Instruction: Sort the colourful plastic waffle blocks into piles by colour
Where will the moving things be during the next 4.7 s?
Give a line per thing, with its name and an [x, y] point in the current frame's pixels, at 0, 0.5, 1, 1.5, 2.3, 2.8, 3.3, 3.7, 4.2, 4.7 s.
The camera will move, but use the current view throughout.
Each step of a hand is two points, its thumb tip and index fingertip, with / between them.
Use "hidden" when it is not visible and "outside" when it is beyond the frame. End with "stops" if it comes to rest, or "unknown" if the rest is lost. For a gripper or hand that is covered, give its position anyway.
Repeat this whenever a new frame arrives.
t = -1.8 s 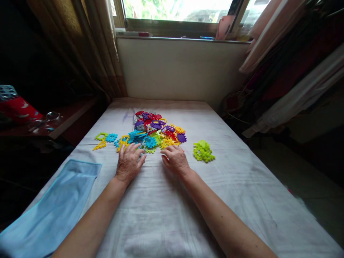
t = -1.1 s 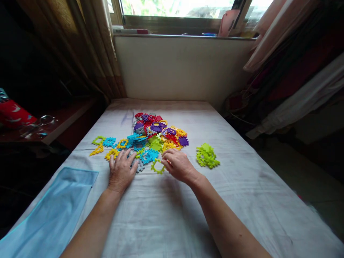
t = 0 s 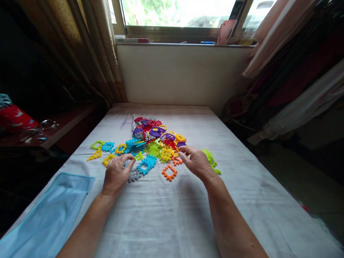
small lime green block: [139, 156] [180, 150] [208, 155] hidden hidden hidden hidden hidden hidden hidden
solid lime green square block: [153, 149] [153, 149] [153, 149] [154, 150] [180, 159] [212, 161] hidden hidden hidden hidden
yellow window block: [167, 154] [167, 154] [167, 154] [167, 154] [167, 154] [167, 154] [148, 159] hidden hidden hidden
lime green window block: hidden hidden hidden hidden hidden [157, 145] [157, 145] [160, 145] [163, 152] [176, 158]
left hand: [134, 160]/[135, 161] [156, 165]/[157, 157] [144, 169]/[145, 165] [152, 156]/[148, 151] [173, 158]/[171, 153] [165, 160]/[167, 155] [144, 160]/[147, 156] [160, 158]/[163, 154] [160, 158]/[160, 158] [172, 164]/[172, 162]
right hand: [180, 154]/[178, 151] [180, 156]/[180, 155] [214, 157]/[211, 157] [208, 152]/[207, 151] [184, 158]/[181, 160] [215, 157]/[212, 156] [211, 153]/[210, 151] [210, 150]/[209, 149] [209, 149]/[208, 147] [181, 157]/[178, 154]

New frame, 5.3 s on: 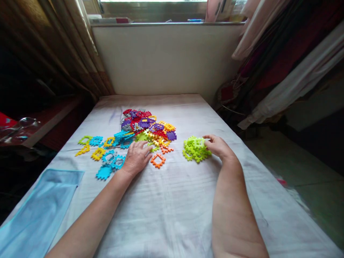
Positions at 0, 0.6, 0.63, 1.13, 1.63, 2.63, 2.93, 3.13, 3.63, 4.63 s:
lime green frame block: [154, 148] [154, 148] [156, 148] [167, 146] [201, 141] hidden hidden hidden hidden hidden
solid lime green square block: [141, 137] [141, 137] [141, 137] [141, 137] [144, 138] [145, 143] [150, 149] [162, 144] [202, 139] hidden
lime green frame block: hidden hidden hidden hidden hidden hidden [138, 141] [138, 141] [141, 144] [148, 150]
left hand: [150, 154]/[152, 149] [152, 155]/[153, 153] [153, 155]/[154, 152] [165, 154]/[166, 150] [145, 144]/[141, 137] [144, 148]/[141, 140] [150, 156]/[148, 144] [155, 155]/[151, 140] [145, 144]/[148, 137] [142, 153]/[144, 150]
right hand: [205, 143]/[201, 138] [189, 137]/[186, 136] [184, 138]/[181, 138] [169, 147]/[167, 143] [205, 141]/[201, 139] [179, 138]/[177, 136] [155, 149]/[154, 143] [168, 143]/[164, 137] [208, 138]/[206, 136] [154, 154]/[151, 149]

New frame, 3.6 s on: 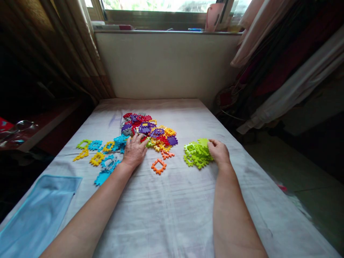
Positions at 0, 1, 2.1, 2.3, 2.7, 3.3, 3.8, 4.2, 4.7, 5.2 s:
lime green frame block: [142, 149] [149, 156] hidden hidden hidden hidden hidden hidden hidden hidden
solid lime green square block: hidden [139, 148] [139, 152] [137, 153] [164, 141] hidden hidden hidden hidden hidden
lime green open square block: hidden hidden hidden [146, 143] [146, 143] [146, 143] [146, 143] [146, 153] [176, 145] [187, 149]
left hand: [146, 148]/[149, 141] [143, 158]/[145, 155] [114, 160]/[117, 156] stops
right hand: [209, 143]/[207, 141] [155, 160]/[152, 154] [146, 158]/[142, 152] [143, 158]/[144, 157] [171, 140]/[169, 137] [183, 143]/[181, 143] [146, 148]/[150, 142] [147, 159]/[148, 155] [173, 147]/[177, 142] [180, 148]/[182, 145]

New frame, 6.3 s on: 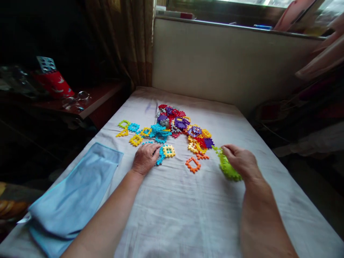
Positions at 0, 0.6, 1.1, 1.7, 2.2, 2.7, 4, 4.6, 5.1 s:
pile of lime green waffle blocks: [229, 167] [229, 167] [240, 160] [238, 139] [234, 136] [227, 122] stops
lime green triangle block: [218, 150] [237, 149] hidden hidden hidden hidden hidden hidden hidden
orange triangle block: [202, 156] [202, 156] [202, 156] [202, 156] [202, 156] [202, 156] hidden [196, 154] [215, 155]
solid purple square block: [209, 143] [209, 143] [209, 143] [209, 143] [209, 143] [209, 143] [179, 156] [180, 156] [177, 157]
purple lattice block: [195, 131] [195, 131] [195, 131] [195, 131] [195, 131] [195, 131] [166, 140] stops
yellow lattice block: hidden [194, 145] [194, 145] [194, 145] [194, 145] [194, 145] [176, 146] stops
left hand: [158, 149]/[161, 147] [159, 148]/[160, 146] [158, 149]/[160, 146] [159, 149]/[160, 146] [159, 148]/[160, 146] [159, 148]/[160, 146] [162, 149]/[164, 144] [176, 163]/[179, 157] [174, 162]/[177, 158]
right hand: [222, 149]/[220, 149] [230, 145]/[225, 145] [219, 161]/[221, 152] [222, 134]/[223, 130] [222, 145]/[236, 134] [215, 125]/[226, 118] [185, 140]/[180, 136] [196, 156]/[196, 156] [215, 157]/[215, 159]

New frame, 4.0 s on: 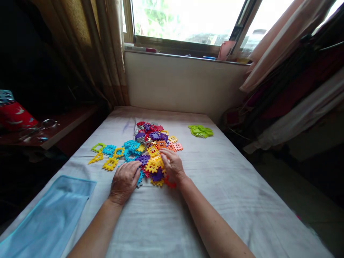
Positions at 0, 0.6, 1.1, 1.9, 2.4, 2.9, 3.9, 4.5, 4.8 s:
orange square frame block: [170, 181] [170, 181] [170, 181] [171, 180] [203, 167] [199, 168] [203, 168] hidden hidden
orange triangle block: hidden [174, 169] [191, 167] [204, 171] hidden hidden hidden hidden hidden
orange open square block: hidden [179, 160] [179, 160] [179, 160] [179, 160] [179, 160] [207, 161] hidden hidden
left hand: [140, 170]/[142, 164] [156, 183]/[158, 176] [152, 182]/[156, 177] [147, 186]/[151, 177] [147, 186]/[151, 176] [147, 186]/[151, 176] [146, 185]/[151, 176] [145, 183]/[150, 174] [144, 181]/[148, 174]
right hand: [162, 156]/[158, 153] [175, 171]/[175, 171] [193, 169]/[193, 170] [170, 187]/[170, 177] [200, 169]/[204, 164] [195, 166]/[196, 160] [201, 157]/[207, 154] [190, 153]/[189, 147] [179, 149]/[174, 143]

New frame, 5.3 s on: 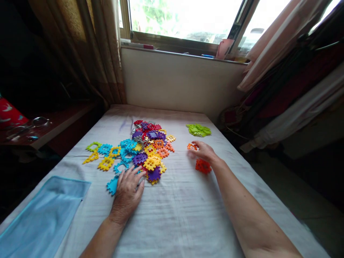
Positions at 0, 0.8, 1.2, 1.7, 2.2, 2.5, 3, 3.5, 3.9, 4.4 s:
orange lattice block: [192, 147] [204, 158] [204, 158] hidden hidden hidden hidden hidden hidden hidden
small orange block: [170, 148] [170, 148] [170, 146] [201, 154] [205, 158] hidden hidden hidden hidden hidden
orange window block: [163, 153] [163, 153] [163, 153] [163, 153] [163, 153] [164, 153] [178, 155] [199, 159] [202, 160] [202, 160]
right hand: [190, 150]/[191, 143] [176, 151]/[176, 146] [173, 148]/[174, 149] [204, 157]/[203, 155] [181, 157]/[180, 152] [163, 159]/[163, 151] [177, 159]/[179, 153] [197, 166]/[199, 160] [169, 151]/[167, 144] [164, 149]/[164, 142]

